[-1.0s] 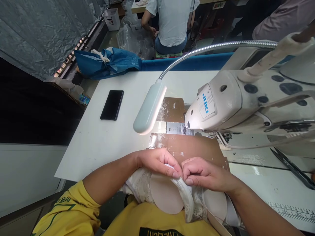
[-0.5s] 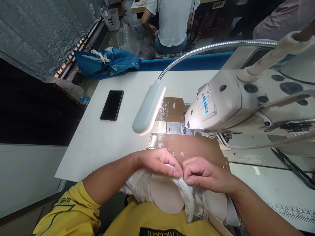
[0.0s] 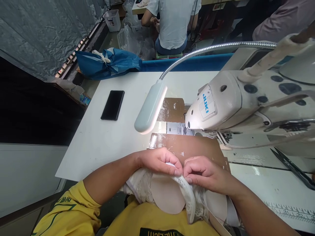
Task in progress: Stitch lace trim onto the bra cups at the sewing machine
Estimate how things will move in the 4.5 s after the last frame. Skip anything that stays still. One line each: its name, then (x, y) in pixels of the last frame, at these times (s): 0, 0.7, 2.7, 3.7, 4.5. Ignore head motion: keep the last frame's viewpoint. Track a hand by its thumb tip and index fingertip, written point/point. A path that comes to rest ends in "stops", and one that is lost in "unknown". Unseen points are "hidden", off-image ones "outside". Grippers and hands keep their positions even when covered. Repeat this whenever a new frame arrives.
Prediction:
white lace bra with padded cups: (187, 198) (185, 206) (199, 211) (186, 194) (186, 188)
left hand: (180, 174)/(183, 177) (182, 169)/(182, 172) (175, 172)/(178, 171) (171, 157)/(170, 148) (146, 189)/(142, 192)
right hand: (184, 179)/(187, 183) (186, 174)/(182, 176) outside (217, 168)/(213, 165) (182, 156)/(183, 161)

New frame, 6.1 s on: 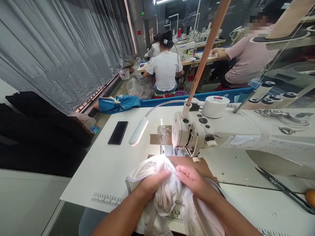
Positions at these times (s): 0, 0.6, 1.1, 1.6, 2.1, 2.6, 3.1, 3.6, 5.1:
white lace bra with padded cups: (176, 197) (177, 201) (177, 217) (179, 214) (173, 213) (171, 209) (170, 209) (172, 210) (174, 212)
left hand: (170, 170)/(171, 167) (153, 198)/(155, 181) (165, 219)/(169, 230) (165, 180)/(171, 186) (161, 184)/(159, 194) (153, 176)/(153, 185) (156, 176)/(152, 185) (157, 173)/(158, 182) (158, 173)/(157, 182)
right hand: (175, 170)/(178, 181) (174, 171)/(175, 174) (183, 176)/(178, 174) (204, 222)/(195, 222) (164, 178)/(164, 182) (164, 176)/(160, 179) (158, 175)/(157, 177) (170, 177)/(173, 183) (171, 182)/(168, 184)

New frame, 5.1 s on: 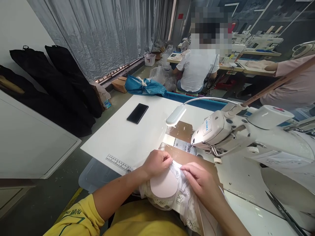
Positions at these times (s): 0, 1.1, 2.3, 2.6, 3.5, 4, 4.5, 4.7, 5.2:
left hand: (171, 159)/(168, 166) (171, 159)/(169, 164) (170, 172)/(166, 174) (175, 171)/(174, 172) (172, 173)/(168, 176) (171, 183)/(166, 185) (175, 189)/(169, 190) (177, 191)/(172, 193) (174, 186)/(169, 190)
right hand: (184, 170)/(179, 171) (178, 164)/(176, 169) stops

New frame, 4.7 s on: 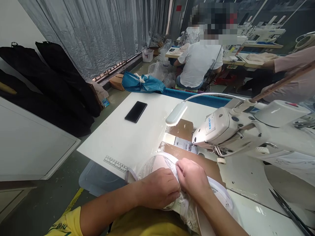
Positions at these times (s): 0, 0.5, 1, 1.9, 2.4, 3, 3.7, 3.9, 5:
left hand: (178, 194)/(174, 196) (176, 189)/(170, 192) (178, 187)/(170, 190) (177, 185)/(170, 187) (177, 184)/(170, 187) (175, 187)/(170, 189) (170, 167)/(175, 167) (168, 162)/(172, 165) (171, 165)/(170, 170)
right hand: (179, 165)/(180, 173) (180, 164)/(179, 170) (181, 165)/(179, 171) (185, 168)/(187, 176) (177, 160)/(176, 164) (178, 159)/(176, 162) (190, 174)/(187, 176) (185, 183)/(181, 189) unknown

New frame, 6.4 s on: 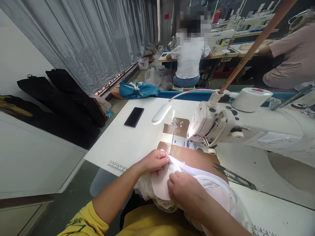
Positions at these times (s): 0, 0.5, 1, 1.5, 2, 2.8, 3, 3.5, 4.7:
left hand: (171, 159)/(169, 165) (172, 162)/(171, 164) (172, 157)/(170, 160) (167, 155)/(169, 157) (166, 153)/(167, 155) (169, 153)/(169, 154) (167, 151)/(167, 152) (169, 154)/(170, 156) (170, 160)/(171, 162)
right hand: (177, 185)/(174, 191) (188, 175)/(187, 185) (179, 160)/(179, 166) (175, 160)/(177, 166) (173, 159)/(170, 162) (177, 160)/(177, 167) (178, 161)/(176, 164) (178, 164)/(176, 167) (177, 161)/(176, 166)

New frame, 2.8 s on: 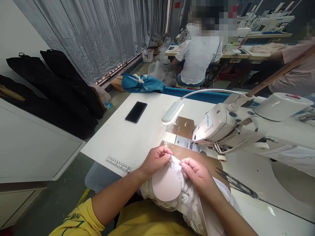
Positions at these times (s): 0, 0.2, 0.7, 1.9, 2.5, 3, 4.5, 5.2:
left hand: (173, 155)/(173, 155) (173, 152)/(172, 153) (173, 155)/(174, 157) (174, 161)/(174, 163) (172, 166)/(169, 169) (173, 167)/(171, 169) (169, 170)/(165, 172) (172, 166)/(167, 169)

